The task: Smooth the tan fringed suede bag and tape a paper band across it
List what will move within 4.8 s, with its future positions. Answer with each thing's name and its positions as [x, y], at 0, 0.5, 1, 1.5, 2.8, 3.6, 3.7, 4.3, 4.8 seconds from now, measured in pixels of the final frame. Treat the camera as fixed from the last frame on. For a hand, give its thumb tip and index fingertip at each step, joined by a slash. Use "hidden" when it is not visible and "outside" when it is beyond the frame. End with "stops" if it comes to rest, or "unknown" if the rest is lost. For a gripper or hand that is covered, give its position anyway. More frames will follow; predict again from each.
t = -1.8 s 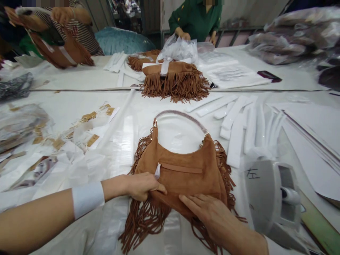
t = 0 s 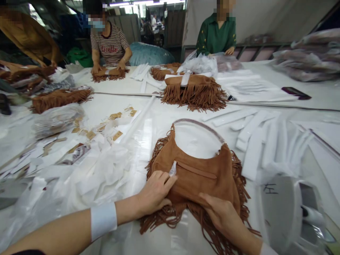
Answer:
white foam strip: [254, 153] [254, 153] [254, 153] [254, 153] [254, 153] [254, 153] [254, 153] [259, 151] [287, 144]
left hand: [171, 203]/[176, 182] [173, 193]/[170, 188] [179, 184]/[173, 179] [173, 177]/[167, 179] [188, 225]/[202, 203] [175, 200]/[189, 190] [182, 202]/[193, 192] [189, 204]/[206, 194] [188, 194]/[201, 185]
right hand: [206, 203]/[197, 197] [210, 204]/[215, 208] [210, 193]/[214, 199] [212, 193]/[215, 201] [216, 191]/[214, 189] [213, 188]/[218, 174] [214, 188]/[219, 174] [261, 155]/[269, 154] [295, 159]/[302, 156]

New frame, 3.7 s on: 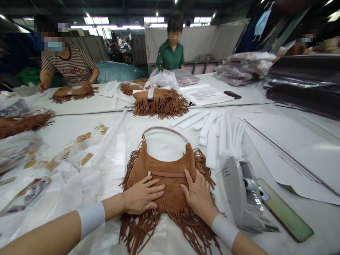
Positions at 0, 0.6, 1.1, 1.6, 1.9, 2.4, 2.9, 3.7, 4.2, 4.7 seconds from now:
white foam strip: [211, 146] [211, 142] [224, 133] [156, 185] [159, 188] [166, 188] stops
left hand: [156, 206]/[166, 193] [164, 205]/[175, 191] [162, 196]/[171, 183] [163, 202]/[163, 200] [163, 195]/[162, 194] [166, 190]/[163, 189] [166, 197]/[164, 190] [166, 192]/[163, 191] [166, 190]/[162, 189] [171, 207]/[168, 187]
right hand: [184, 183]/[186, 169] [212, 145]/[217, 142] [228, 143]/[232, 139] [176, 184]/[169, 184] [176, 185]/[174, 191] [192, 185]/[190, 192] [195, 208]/[182, 196] [197, 205]/[193, 200] [174, 189]/[175, 189] [174, 186]/[173, 183]

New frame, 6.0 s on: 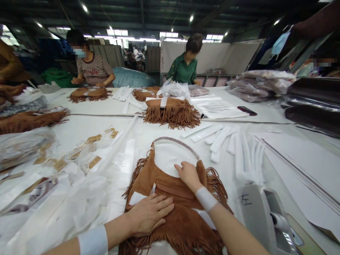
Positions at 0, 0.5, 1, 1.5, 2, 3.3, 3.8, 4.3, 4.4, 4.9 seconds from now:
tan fringed suede bag: [175, 205] [172, 199] [172, 202] [173, 205] [173, 203] [173, 205] [169, 195] [174, 197] stops
translucent paper band: [176, 165] [175, 165] [170, 159] [169, 192] [169, 197] [177, 158] [171, 151] [164, 185] [163, 194] [162, 202]
left hand: [165, 221]/[175, 205] [164, 218]/[175, 204] [163, 216]/[174, 205] [164, 219]/[173, 209] [161, 217]/[166, 206] [161, 208]/[166, 203] [161, 205]/[163, 203] [158, 206]/[161, 200] [157, 205]/[161, 196] [160, 217]/[168, 206]
right hand: [176, 165]/[180, 168] [177, 158]/[176, 160] [167, 152]/[169, 158] [176, 210]/[167, 203] [173, 219]/[165, 217] [175, 154]/[174, 159] [171, 146]/[172, 150] unknown

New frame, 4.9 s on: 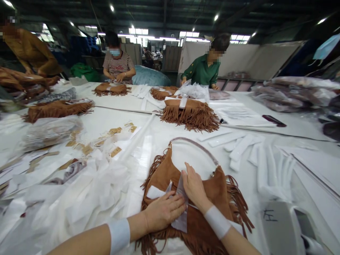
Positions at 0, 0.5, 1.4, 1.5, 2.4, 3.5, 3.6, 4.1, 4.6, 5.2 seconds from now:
left hand: [179, 216]/[188, 207] [180, 238]/[187, 209] [175, 237]/[185, 215] [174, 236]/[185, 215] [176, 233]/[185, 218] [171, 232]/[183, 223] [170, 232]/[183, 223] [169, 232]/[183, 223] [171, 234]/[180, 225] [177, 216]/[176, 218]
right hand: [186, 173]/[186, 167] [180, 176]/[181, 167] outside outside [189, 240]/[184, 237] outside outside outside/[178, 251] [186, 227]/[179, 227] [183, 216]/[184, 223]

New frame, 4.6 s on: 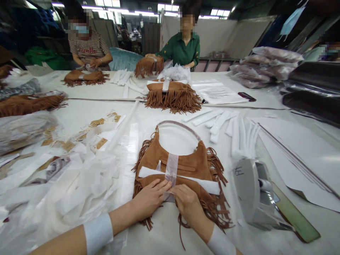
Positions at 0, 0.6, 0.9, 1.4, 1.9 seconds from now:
left hand: [162, 200]/[170, 192] [166, 186]/[166, 188] [166, 184]/[167, 184] [176, 214]/[174, 190] [173, 213]/[175, 193]
right hand: [174, 191]/[168, 193] [172, 185]/[173, 190] [172, 184]/[175, 187] [173, 182]/[176, 187] [293, 219]/[280, 211]

